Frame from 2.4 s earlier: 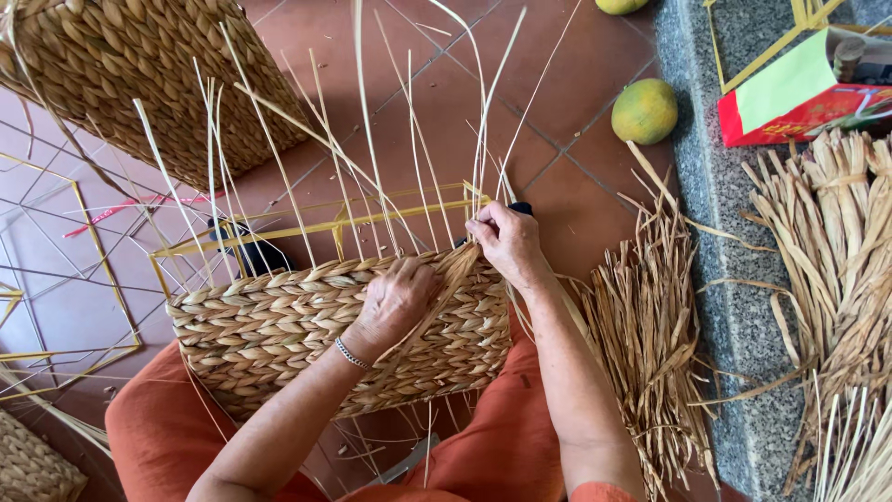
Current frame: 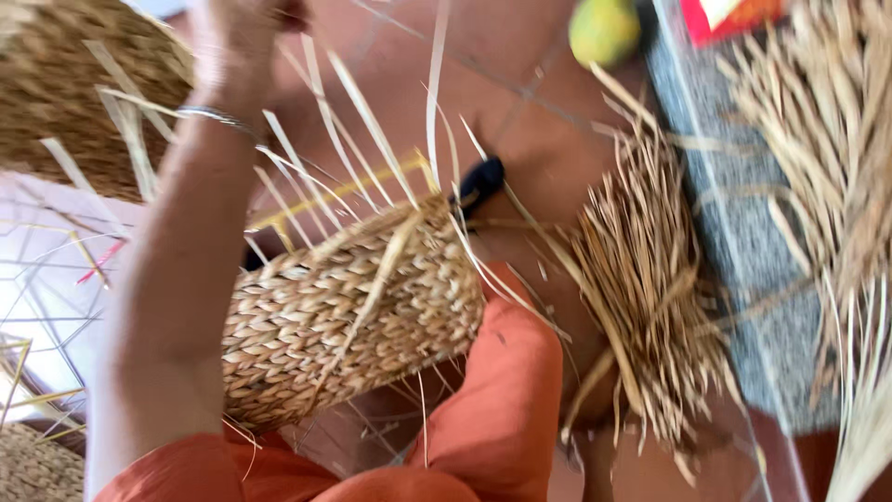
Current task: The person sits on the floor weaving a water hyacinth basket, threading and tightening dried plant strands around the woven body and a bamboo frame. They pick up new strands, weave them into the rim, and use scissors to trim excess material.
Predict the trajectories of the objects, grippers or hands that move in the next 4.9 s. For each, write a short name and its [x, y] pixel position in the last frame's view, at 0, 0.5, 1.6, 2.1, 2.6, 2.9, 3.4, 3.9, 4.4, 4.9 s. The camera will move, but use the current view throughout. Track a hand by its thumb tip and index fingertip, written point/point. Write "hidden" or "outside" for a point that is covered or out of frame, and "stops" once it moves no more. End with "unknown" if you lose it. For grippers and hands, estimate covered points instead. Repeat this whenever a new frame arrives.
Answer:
partly woven basket on yellow frame: [341, 307] [341, 307] [341, 307] [341, 307] [341, 307] [341, 307] [341, 307] [341, 307] [317, 308] [313, 312]
black metal scissors: hidden hidden [177, 88] [138, 55] [382, 105] [507, 197] [640, 296] [617, 327] [609, 340] [600, 337]
tan water hyacinth weaving strands: [386, 265] [386, 265] [386, 265] [386, 265] [386, 265] [386, 265] [386, 265] [386, 265] [405, 239] [400, 246]
long pale cane strip: hidden [369, 80] hidden outside [338, 1] [430, 90] [435, 123] [435, 123] hidden hidden
right hand: [568, 387]/[595, 389] [617, 351]/[628, 343] [335, 10]/[273, 51] outside/[255, 22] [404, 69]/[409, 62] [491, 186]/[505, 157] [612, 279]/[629, 267] [601, 312]/[617, 309] [599, 336]/[628, 333] [424, 198]/[428, 166]

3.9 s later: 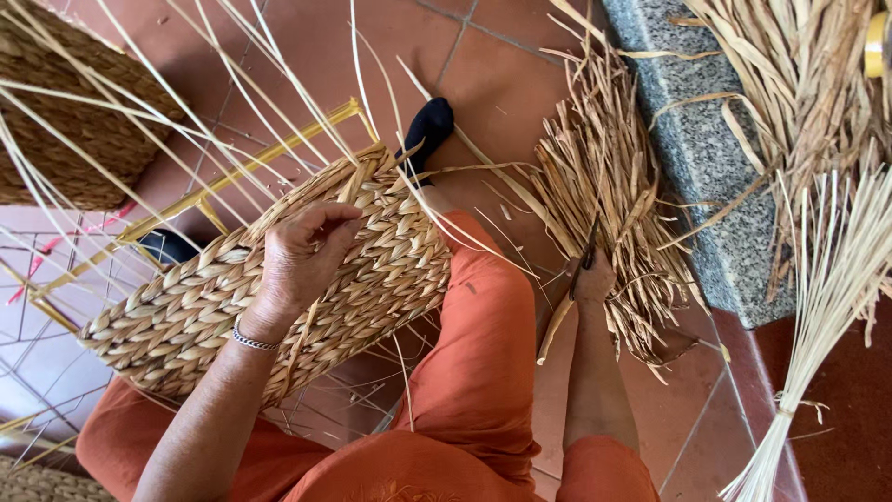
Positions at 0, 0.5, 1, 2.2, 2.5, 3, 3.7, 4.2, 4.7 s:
partly woven basket on yellow frame: [268, 279] [275, 288] [268, 293] [267, 296] [305, 275] [289, 289] [261, 301] [267, 300] [274, 300]
tan water hyacinth weaving strands: [348, 188] [356, 201] [351, 210] [273, 170] [337, 131] [299, 132] [299, 172] [358, 222] [359, 225]
left hand: [354, 227]/[355, 214] [344, 237]/[335, 218] [338, 256]/[325, 234] [311, 221]/[314, 189] [381, 148]/[369, 136] [362, 119]/[359, 108] [311, 174]/[345, 170] [315, 191]/[295, 156] [305, 250]/[312, 221]
right hand: [569, 245]/[585, 240] [571, 269]/[597, 262] [366, 152]/[364, 116] [368, 159]/[366, 145] [390, 141]/[382, 127] [390, 142]/[382, 133] [359, 157]/[352, 143] [351, 173]/[354, 160] [350, 152]/[358, 148]

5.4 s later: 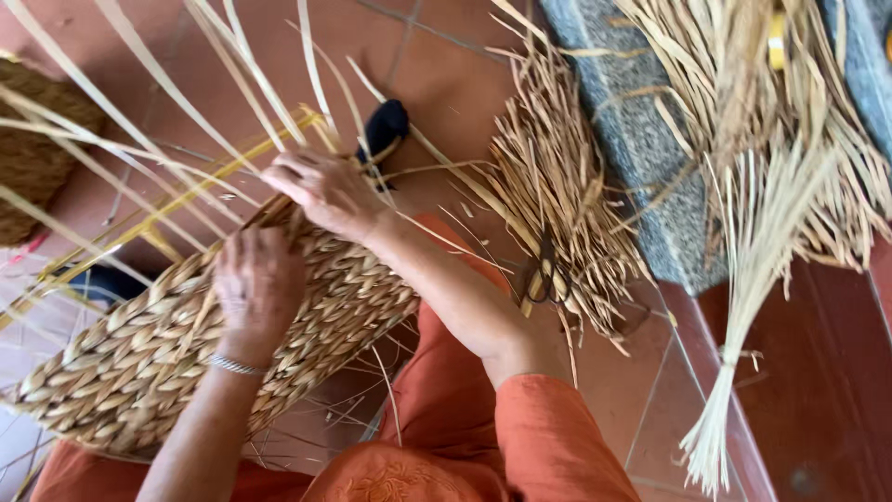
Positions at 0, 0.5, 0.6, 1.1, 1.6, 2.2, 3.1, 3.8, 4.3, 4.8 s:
partly woven basket on yellow frame: [209, 321] [230, 330] [224, 331] [225, 332] [223, 335] [225, 335] [220, 328] [215, 332] [222, 330] [208, 328]
tan water hyacinth weaving strands: [262, 216] [243, 191] [257, 177] [261, 191] [290, 251] [288, 248] [235, 209] [258, 237] [269, 236] [154, 307]
long pale cane strip: [278, 47] [278, 47] [278, 47] [278, 47] [278, 47] [278, 47] [278, 47] [278, 47] [278, 47] [294, 15]
left hand: [293, 238]/[275, 244] [214, 214]/[193, 211] [246, 217]/[233, 217] [267, 196]/[282, 195] [262, 231]/[238, 206] [275, 254]/[243, 244] [278, 222]/[274, 215] [194, 245]/[233, 216] [242, 248]/[233, 240] [277, 247]/[273, 236]
right hand: [287, 176]/[264, 173] [289, 187]/[287, 176] [296, 183]/[294, 177] [306, 175]/[299, 167] [299, 191]/[295, 186] [294, 173]/[291, 162] [294, 185]/[291, 179] [285, 190]/[284, 192] [279, 183]/[285, 187] [337, 60]/[327, 40]

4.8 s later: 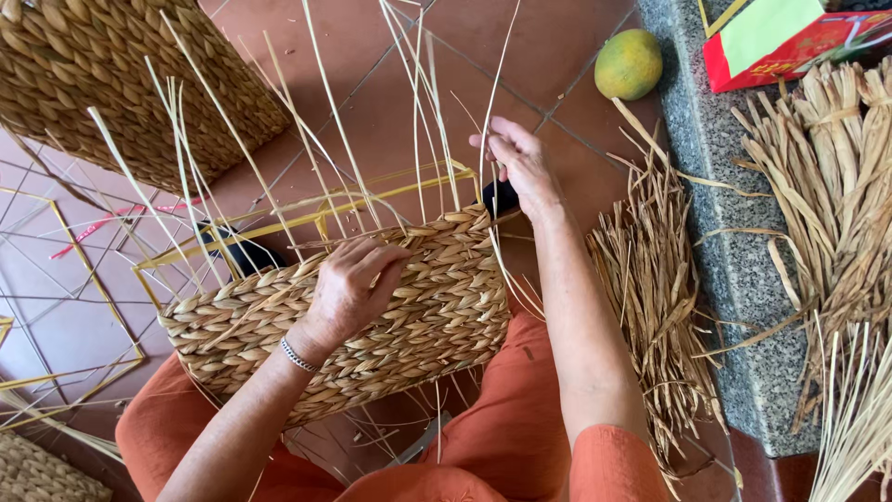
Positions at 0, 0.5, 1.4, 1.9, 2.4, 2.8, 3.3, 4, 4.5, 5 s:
partly woven basket on yellow frame: [334, 310] [364, 294] [395, 295] [395, 293] [418, 275] [413, 301] [421, 292] stops
tan water hyacinth weaving strands: [300, 279] [335, 270] [394, 255] stops
long pale cane strip: [493, 98] [624, 137] [497, 150] [486, 156] [600, 161] [670, 211] [690, 263] [686, 243] [588, 147] [530, 123]
left hand: [399, 264]/[400, 254] [457, 208]/[462, 198] [456, 195]/[453, 188] [455, 198]/[454, 190] [478, 185]/[480, 170] [489, 198]/[475, 181] [577, 255]/[582, 248] [557, 229]/[561, 230] [532, 72]/[525, 91] [481, 37]/[473, 57]
right hand: [492, 133]/[488, 116] [519, 151]/[516, 158] [449, 179]/[441, 172] [450, 190]/[441, 185] [595, 184]/[597, 177] [614, 224]/[618, 220] [605, 265]/[616, 250] [598, 364]/[617, 364] [576, 326]/[582, 324] [530, 250]/[533, 250]

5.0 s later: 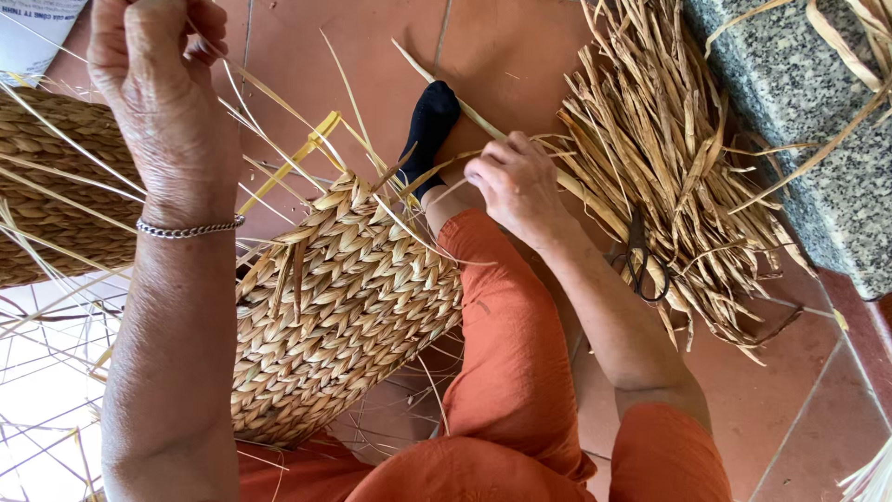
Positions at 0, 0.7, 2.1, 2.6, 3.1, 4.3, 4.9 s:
partly woven basket on yellow frame: [318, 307] [318, 307] [318, 307] [337, 298] [323, 293] [342, 315] [335, 310]
long pale cane strip: [258, 91] [256, 96] [374, 51] [370, 42] hidden [385, 43] [401, 94]
left hand: outside/[185, 22] [146, 16]/[166, 35] outside outside unknown
right hand: [471, 177]/[474, 176] [399, 194]/[400, 192] [389, 59]/[387, 58] [353, 146]/[361, 150] [448, 96]/[448, 103] [358, 147]/[361, 148] [368, 122]/[377, 126]

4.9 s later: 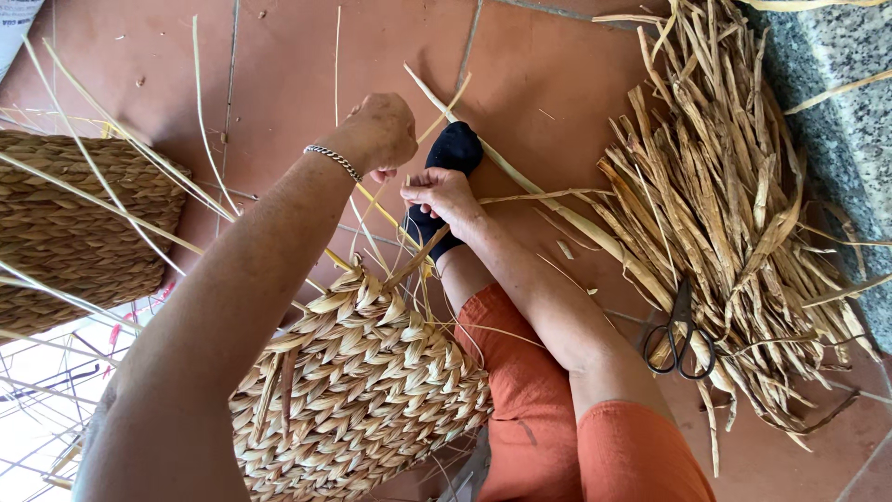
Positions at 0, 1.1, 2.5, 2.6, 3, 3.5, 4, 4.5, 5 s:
black metal scissors: [680, 323] [680, 323] [594, 281] [586, 256] [584, 261] [562, 248] [602, 247] [629, 308] [629, 323]
long pale cane strip: [418, 139] [412, 162] [554, 159] [552, 157] [545, 144] [568, 173] hidden hidden hidden
left hand: [401, 140]/[407, 153] [410, 165]/[404, 180] [517, 170]/[517, 174] [517, 169]/[517, 173] [519, 156]/[520, 161] [528, 184]/[528, 184] [449, 76]/outside [407, 211]/[400, 205] [458, 209]/[448, 207]
right hand: [378, 175]/[389, 178] [415, 172]/[423, 158] [591, 282]/[563, 246] [568, 264]/[552, 226] [594, 268]/[536, 223] [548, 246]/[531, 211] [591, 231]/[577, 218] [607, 289]/[630, 274] [609, 311]/[635, 285]

